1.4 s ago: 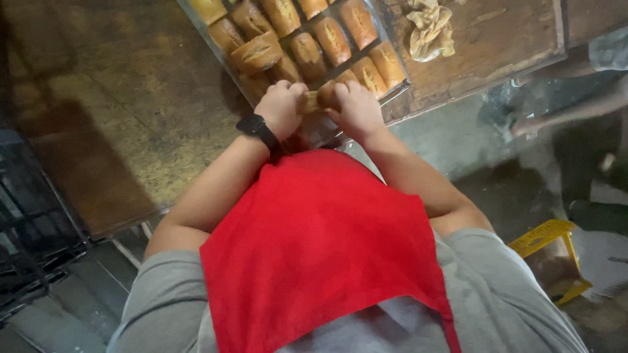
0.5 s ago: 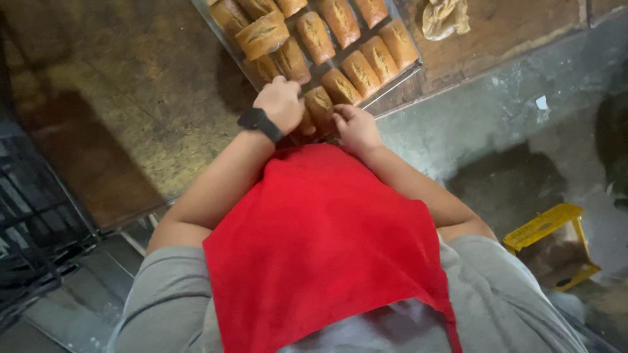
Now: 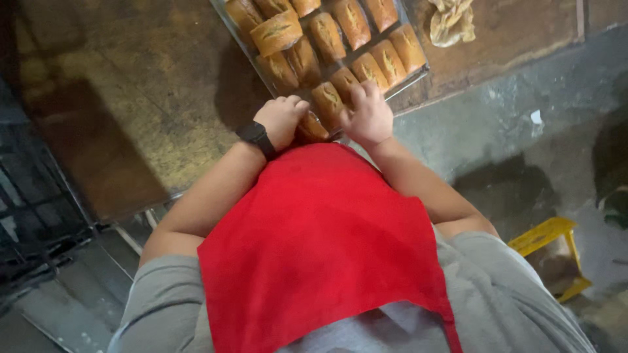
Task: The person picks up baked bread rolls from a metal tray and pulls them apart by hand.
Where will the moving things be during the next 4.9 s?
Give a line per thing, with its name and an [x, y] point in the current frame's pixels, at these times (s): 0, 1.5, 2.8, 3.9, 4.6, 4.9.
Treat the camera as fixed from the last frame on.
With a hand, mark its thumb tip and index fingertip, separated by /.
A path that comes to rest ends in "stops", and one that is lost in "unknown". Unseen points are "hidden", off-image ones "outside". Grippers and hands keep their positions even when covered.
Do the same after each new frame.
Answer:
golden bread roll: [311, 126] [314, 105] [293, 108] [269, 107] hidden hidden
golden bread roll: [382, 11] [382, 11] [382, 11] [382, 11] outside [272, 37]
brown paper liner: hidden hidden [325, 97] [415, 7] hidden hidden
left hand: [297, 121]/[306, 111] [312, 124]/[304, 82] [282, 99]/[304, 75] [281, 114]/[250, 99] [299, 68]/[270, 38] [308, 62]/[291, 39]
right hand: [343, 108]/[348, 91] [327, 96]/[328, 88] [342, 76]/[326, 75] [402, 14]/outside [343, 20]/[343, 18] [332, 45]/[327, 49]

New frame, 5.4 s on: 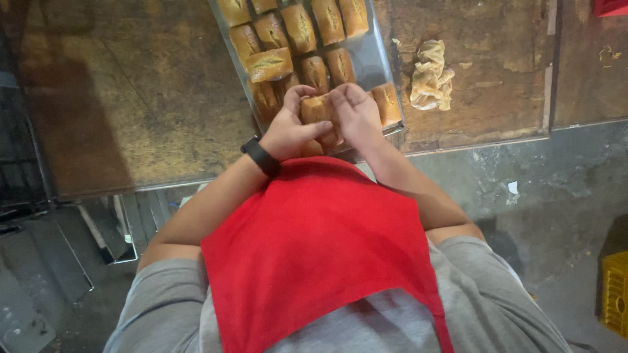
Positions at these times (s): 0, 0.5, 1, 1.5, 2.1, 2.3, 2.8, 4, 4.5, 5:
golden bread roll: hidden hidden hidden hidden hidden [283, 142] [283, 142] [283, 142] [267, 137] [272, 137]
golden bread roll: [311, 148] [311, 148] [311, 148] [311, 148] [311, 148] [311, 148] [311, 148] [311, 148] [311, 148] [283, 129]
golden bread roll: [340, 117] [340, 117] [340, 117] [340, 117] [340, 117] [340, 117] [340, 117] [340, 117] [325, 113] [323, 113]
golden bread roll: [319, 113] [305, 107] [304, 103] [303, 116] [293, 99] [272, 92] [285, 95] [339, 48] stops
brown paper liner: hidden [325, 106] [328, 104] [328, 112] [341, 101] [382, 84] [431, 75] hidden hidden hidden
left hand: [326, 127]/[314, 92] [296, 107]/[299, 79] [310, 109]/[301, 77] [307, 113]/[310, 86] [290, 101]/[290, 78] [270, 93]/[263, 75] [276, 90]/[274, 78] [317, 149]/[306, 99] [274, 167]/[257, 114] [277, 157]/[258, 120]
right hand: [334, 91]/[330, 97] [333, 106]/[331, 99] [341, 94]/[338, 88] [341, 84]/[338, 89] [343, 101]/[351, 90] [375, 97]/[376, 87] [401, 88]/[409, 83] [368, 98]/[366, 57] [333, 127]/[317, 91] [296, 151]/[285, 109]

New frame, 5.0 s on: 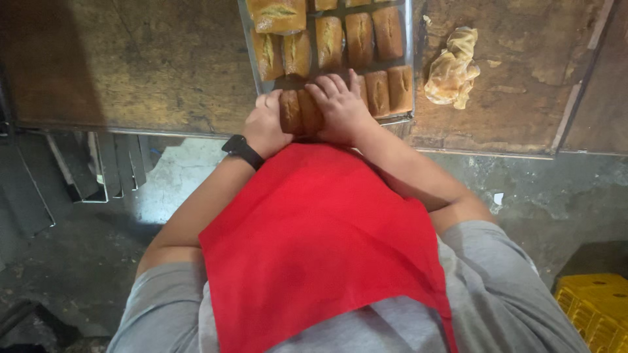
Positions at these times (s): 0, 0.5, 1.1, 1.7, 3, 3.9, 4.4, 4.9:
golden bread roll: [360, 39] [360, 39] [360, 39] [360, 39] [360, 39] [360, 39] [352, 47] [312, 63]
left hand: [291, 135]/[278, 90] [297, 141]/[275, 84] [310, 139]/[315, 80] [310, 132]/[311, 81] [286, 123]/[273, 97] [285, 93]/[273, 62] [313, 78]/[309, 55] [321, 74]/[320, 43]
right hand: [313, 134]/[310, 84] [360, 122]/[371, 67] [355, 129]/[359, 71] [336, 127]/[329, 79] [392, 74]/[414, 42] [361, 56]/[383, 20] [347, 70]/[362, 48] [345, 77]/[343, 77]

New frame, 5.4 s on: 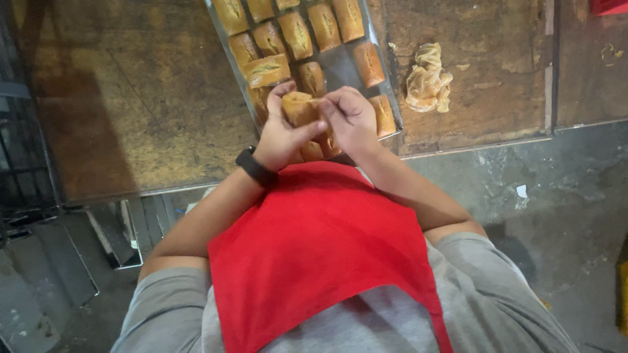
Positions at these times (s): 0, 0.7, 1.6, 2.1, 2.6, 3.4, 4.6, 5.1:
golden bread roll: [301, 110] [291, 112] [318, 130] [336, 80] [343, 72] stops
golden bread roll: [267, 71] [267, 71] [267, 71] [267, 71] [267, 71] [267, 71] [313, 65] [353, 69]
pile of crumpled baking paper: [428, 79] [428, 79] [428, 79] [428, 79] [428, 79] [432, 66] [434, 78] [434, 78]
brown paper liner: hidden [313, 94] [357, 121] [430, 72] hidden hidden hidden hidden
left hand: [319, 126]/[293, 85] [288, 108]/[290, 80] [310, 130]/[329, 117] [338, 85]/[321, 55] [348, 87]/[323, 55] [320, 74]/[318, 39] [324, 87]/[310, 59] [342, 92]/[345, 63]
right hand: [324, 101]/[322, 105] [330, 107]/[328, 108] [373, 102]/[369, 97] [417, 94]/[425, 79] [362, 82]/[365, 40] [404, 80]/[399, 60] [330, 75]/[329, 74] [357, 73]/[353, 80]

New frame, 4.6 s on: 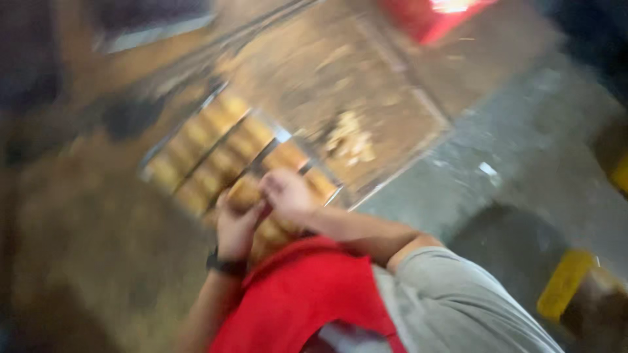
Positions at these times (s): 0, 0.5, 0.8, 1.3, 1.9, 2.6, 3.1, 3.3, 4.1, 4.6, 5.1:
golden bread roll: [277, 176] [277, 176] [277, 176] [277, 176] [277, 176] [277, 176] [277, 176] [277, 176] [262, 178] [240, 196] [262, 186]
golden bread roll: [244, 193] [274, 186] [272, 192] [254, 220] [260, 228] [248, 226] [240, 232] [233, 221] [198, 216] [225, 207] [250, 188]
brown paper liner: hidden hidden hidden hidden hidden [273, 220] [280, 207] [303, 195] hidden hidden hidden
left hand: [262, 204]/[244, 186] [278, 203]/[272, 180] [274, 214]/[267, 188] [276, 223]/[247, 196] [278, 240]/[258, 209] [258, 229]/[254, 203] [237, 235]/[238, 204] [227, 220]/[228, 204] [197, 209]/[183, 207] [228, 201]/[211, 194] [261, 191]/[234, 175]
right hand: [267, 188]/[266, 188] [287, 182]/[286, 187] [287, 180]/[283, 182] [275, 211]/[275, 206] [274, 200]/[276, 203] [270, 209]/[270, 210] [297, 187]/[281, 191] [315, 176]/[301, 183] [274, 185]/[278, 176] [257, 211]/[253, 172] [344, 213]/[352, 181]

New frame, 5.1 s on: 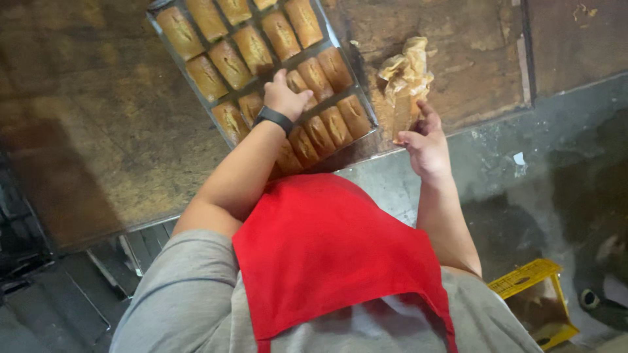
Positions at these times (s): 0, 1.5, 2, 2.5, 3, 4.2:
golden bread roll: [299, 87] [321, 101] stops
golden bread roll: hidden [319, 116] [319, 125] [313, 125] [313, 126] [307, 108]
brown paper liner: hidden hidden [344, 105] [348, 102] [343, 118] [351, 131]
left hand: [310, 93]/[282, 69] [336, 130]/[314, 95] [314, 133]/[320, 90] [303, 105]/[321, 87] [296, 111]/[321, 94] [292, 102]/[295, 78]
right hand: [403, 135]/[418, 101] [334, 100]/[334, 103] [369, 82]/[342, 87] [358, 99]/[349, 85] [350, 127]/[342, 88] [345, 134]/[344, 132]

